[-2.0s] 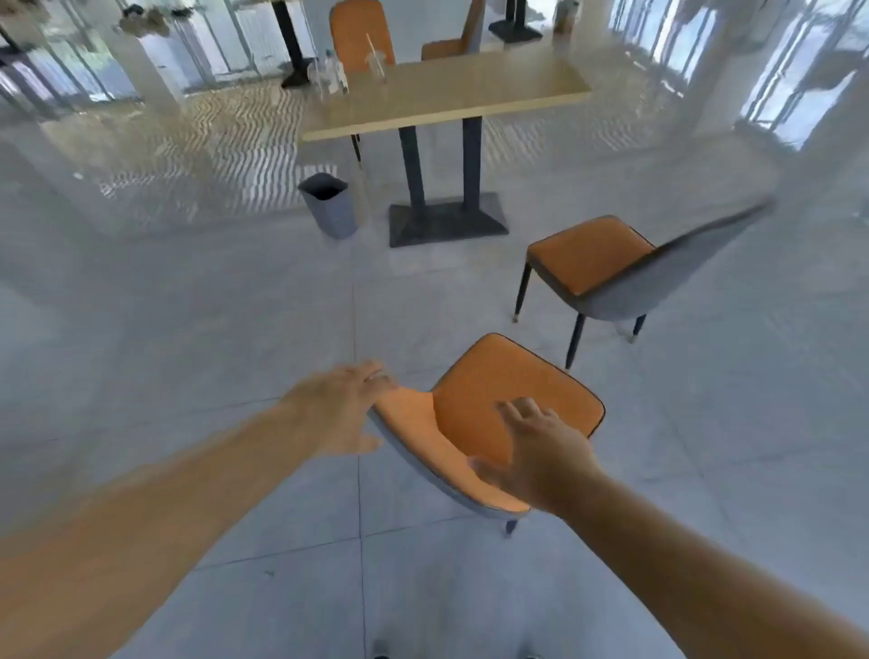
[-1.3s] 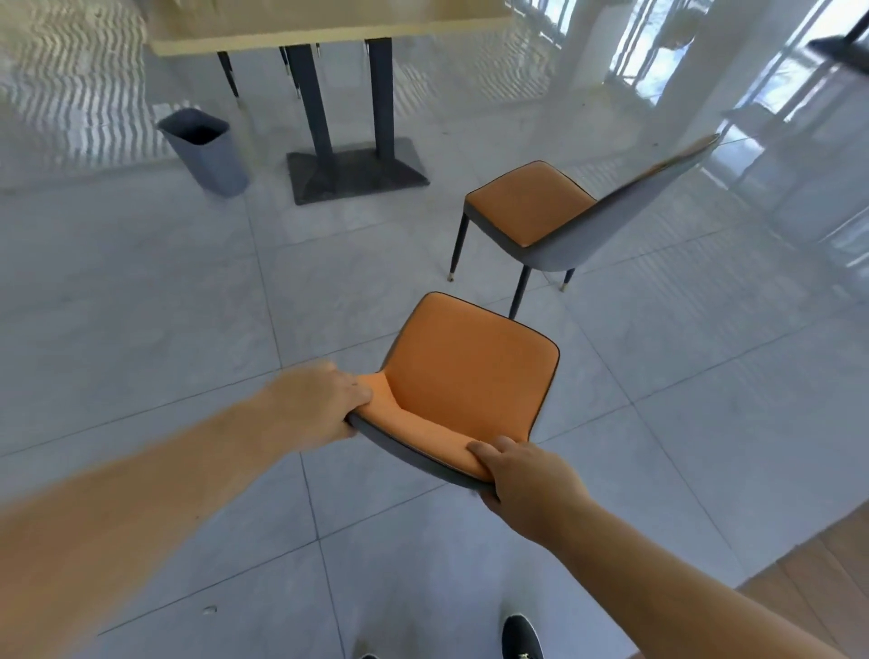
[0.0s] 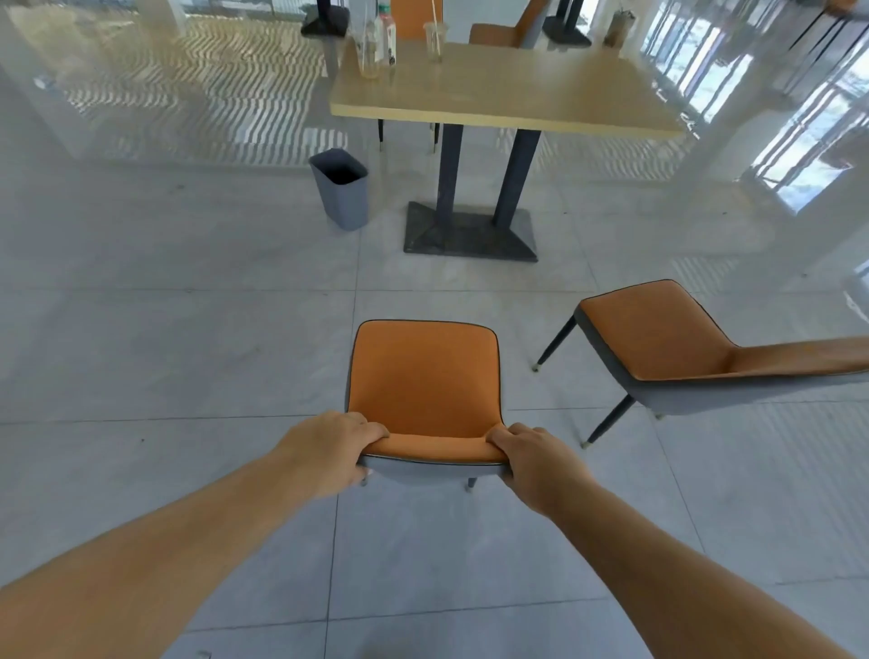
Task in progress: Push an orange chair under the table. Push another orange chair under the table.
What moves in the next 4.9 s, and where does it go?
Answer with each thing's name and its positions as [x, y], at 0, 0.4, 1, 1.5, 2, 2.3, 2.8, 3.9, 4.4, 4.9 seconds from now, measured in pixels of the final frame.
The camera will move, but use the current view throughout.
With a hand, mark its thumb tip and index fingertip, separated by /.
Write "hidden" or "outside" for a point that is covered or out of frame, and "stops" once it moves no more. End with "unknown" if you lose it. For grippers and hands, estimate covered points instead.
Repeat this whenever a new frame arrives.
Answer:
orange chair with grey back: [426, 401] [427, 327] [427, 250] [432, 213] [432, 206] [441, 208] stops
orange chair with grey back: [693, 356] [693, 356] [693, 356] [693, 356] [693, 356] [693, 356] [693, 356] [693, 356] [693, 356] [661, 354]
left hand: [370, 464]/[389, 428] [382, 348]/[394, 326] [394, 230]/[405, 215] [406, 173]/[415, 163] [407, 156]/[418, 149] [428, 143]/[420, 137] [616, 94]/[615, 76] outside outside/[868, 291] outside/[860, 350]
right hand: [494, 461]/[489, 448] [484, 349]/[481, 342] [475, 230]/[471, 227] [479, 176]/[476, 175] [475, 160]/[476, 157] [486, 161]/[496, 138] [671, 143]/[709, 124] outside outside outside

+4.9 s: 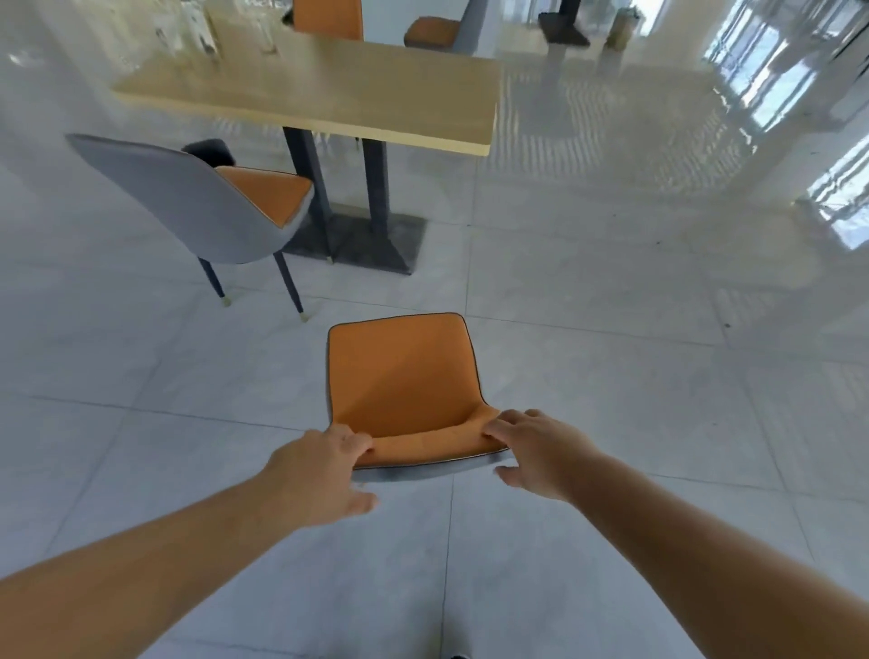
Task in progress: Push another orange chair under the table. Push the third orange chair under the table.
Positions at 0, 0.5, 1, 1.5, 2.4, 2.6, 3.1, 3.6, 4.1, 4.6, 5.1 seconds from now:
orange chair with grey back: [224, 211] [224, 211] [224, 211] [224, 211] [213, 182] [209, 179] stops
orange chair with grey back: [410, 397] [400, 386] [359, 317] [345, 248] [344, 210] [340, 211] [380, 138] stops
left hand: [381, 496]/[373, 441] [352, 453]/[366, 417] [286, 334]/[306, 314] [262, 234]/[282, 220] [191, 169]/[196, 154] [180, 166]/[181, 162] [213, 88]/[226, 83] outside outside outside outside
right hand: [493, 468]/[488, 436] [466, 433]/[445, 415] [387, 332]/[374, 316] [349, 242]/[342, 234] [273, 183]/[275, 179] [266, 181]/[267, 182] [247, 94]/[282, 98] outside outside outside outside

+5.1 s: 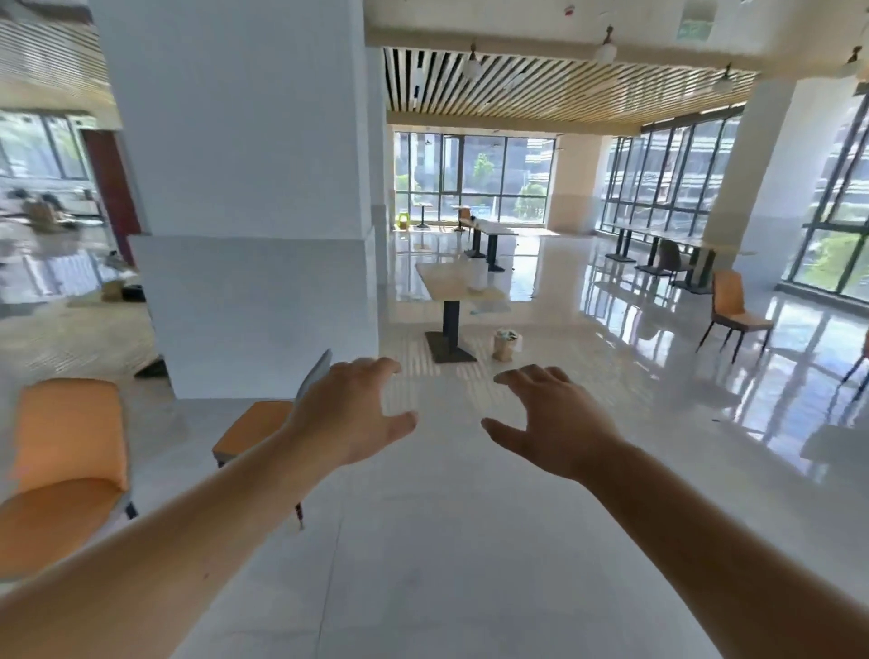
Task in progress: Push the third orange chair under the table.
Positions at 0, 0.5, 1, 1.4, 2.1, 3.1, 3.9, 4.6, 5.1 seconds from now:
orange chair with grey back: [265, 428] [265, 428] [265, 428] [265, 428] [265, 428] [274, 436] [246, 539] [206, 613] outside
left hand: [422, 413]/[399, 363] [348, 334]/[333, 315] [335, 307]/[319, 295] [322, 314]/[304, 308] [302, 344]/[281, 343] [310, 387]/[309, 383] [310, 437]/[310, 438] [266, 464]/[266, 466] [215, 503]/[212, 504]
right hand: [481, 418]/[495, 373] [398, 323]/[402, 305] [374, 288]/[374, 278] [337, 298]/[332, 291] [310, 329]/[300, 328] [321, 366]/[312, 369] [282, 414]/[278, 421] [214, 458]/[215, 467] [148, 500]/[148, 512]

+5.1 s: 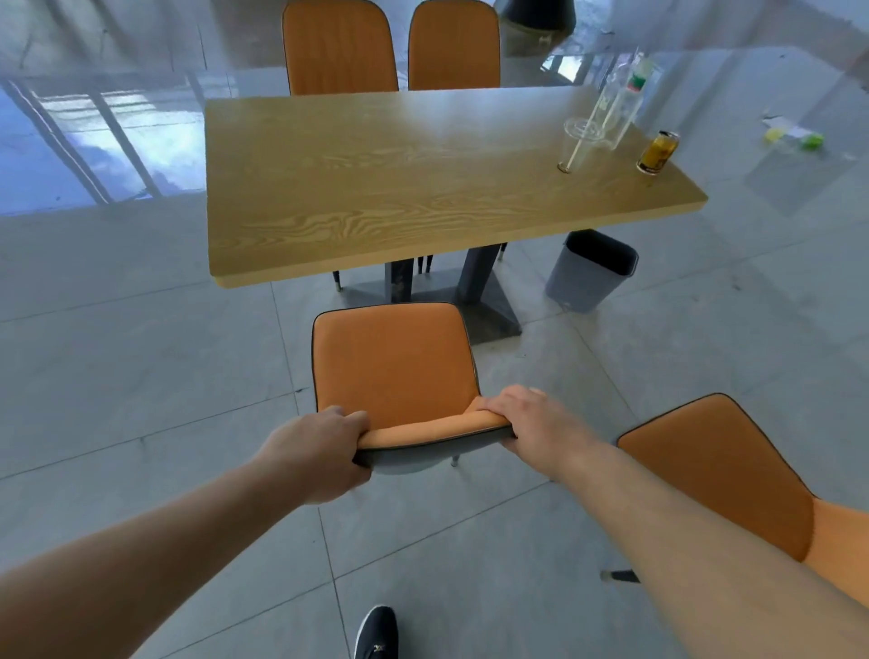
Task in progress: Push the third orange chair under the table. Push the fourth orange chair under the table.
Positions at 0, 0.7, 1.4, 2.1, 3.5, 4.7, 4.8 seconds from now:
orange chair with grey back: [398, 387] [402, 363] [385, 370] stops
orange chair with grey back: [754, 496] [754, 496] [754, 496] [754, 496] [676, 449] [559, 333] [561, 334]
left hand: [367, 458]/[361, 446] [418, 429]/[388, 399] outside outside outside [655, 367]/[631, 344] [621, 372]/[592, 344]
right hand: [499, 430]/[471, 409] [506, 399]/[506, 359] outside outside outside [714, 350]/[690, 327] [701, 361]/[677, 335]

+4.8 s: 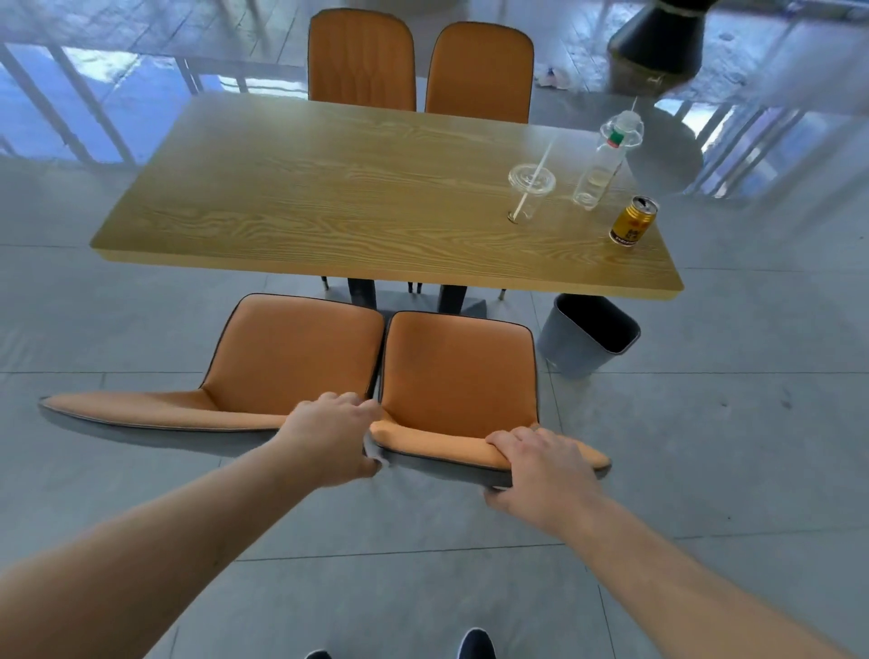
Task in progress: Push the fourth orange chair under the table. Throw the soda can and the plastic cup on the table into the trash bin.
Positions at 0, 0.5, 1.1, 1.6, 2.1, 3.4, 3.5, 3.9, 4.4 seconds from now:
orange chair with grey back: [265, 376] [267, 380] [278, 385] [391, 330] stops
orange chair with grey back: [462, 397] [467, 395] [477, 392] [399, 551] stops
left hand: [384, 464]/[379, 420] [232, 445]/[222, 435] [286, 453]/[275, 444] [429, 245]/[406, 169] unknown
right hand: [481, 484]/[483, 442] [403, 456]/[403, 451] [430, 459]/[428, 449] [532, 254]/[580, 196] unknown

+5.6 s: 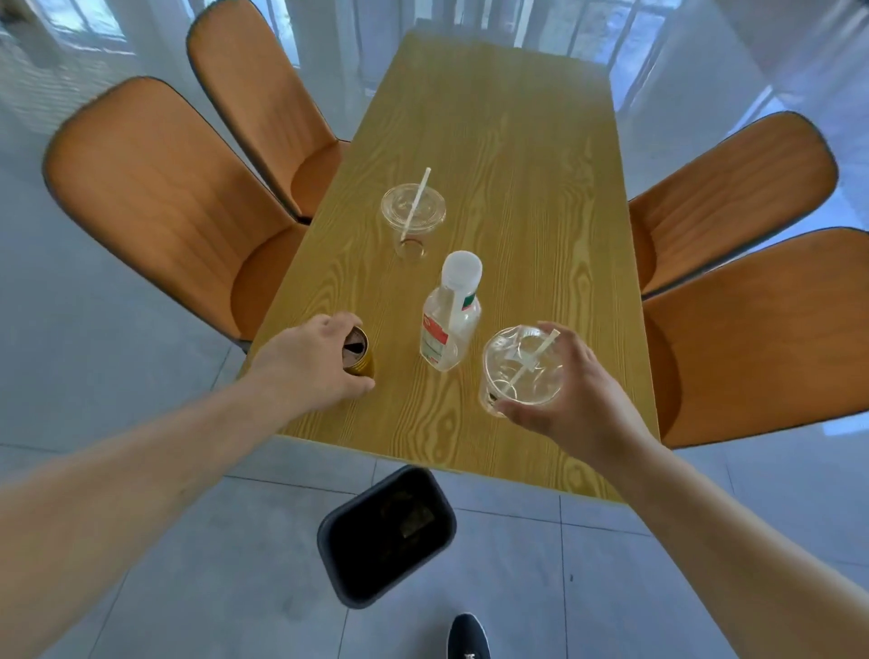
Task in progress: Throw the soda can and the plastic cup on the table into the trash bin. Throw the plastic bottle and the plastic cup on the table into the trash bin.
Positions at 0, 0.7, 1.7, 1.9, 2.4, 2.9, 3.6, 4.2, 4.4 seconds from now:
yellow soda can: [356, 352] [232, 416] [326, 543] [324, 579] hidden hidden hidden hidden hidden
clear labeled plastic cup with straw: [519, 370] [482, 359] [389, 523] hidden hidden hidden hidden hidden hidden
clear plastic bottle with white cap: [449, 315] [449, 315] [449, 315] [449, 315] [449, 315] [449, 315] [416, 303] [269, 407] [291, 447]
clear plastic cup with straw: [413, 220] [413, 220] [413, 220] [413, 220] [413, 220] [413, 220] [431, 224] [456, 405] [457, 449]
left hand: [379, 383]/[355, 322] [284, 464]/[220, 365] [346, 560]/[318, 496] [338, 543]/[311, 484] [374, 356]/[324, 249] [480, 307]/[431, 238] [428, 318]/[414, 277] [264, 486]/[238, 411] [289, 525]/[262, 460]
right hand: [498, 408]/[540, 324] [427, 437]/[509, 284] [388, 558]/[424, 483] [387, 550]/[411, 495] [469, 282]/[503, 232] [431, 227]/[454, 156] [413, 244]/[436, 181] [405, 480]/[468, 340] [409, 530]/[468, 394]

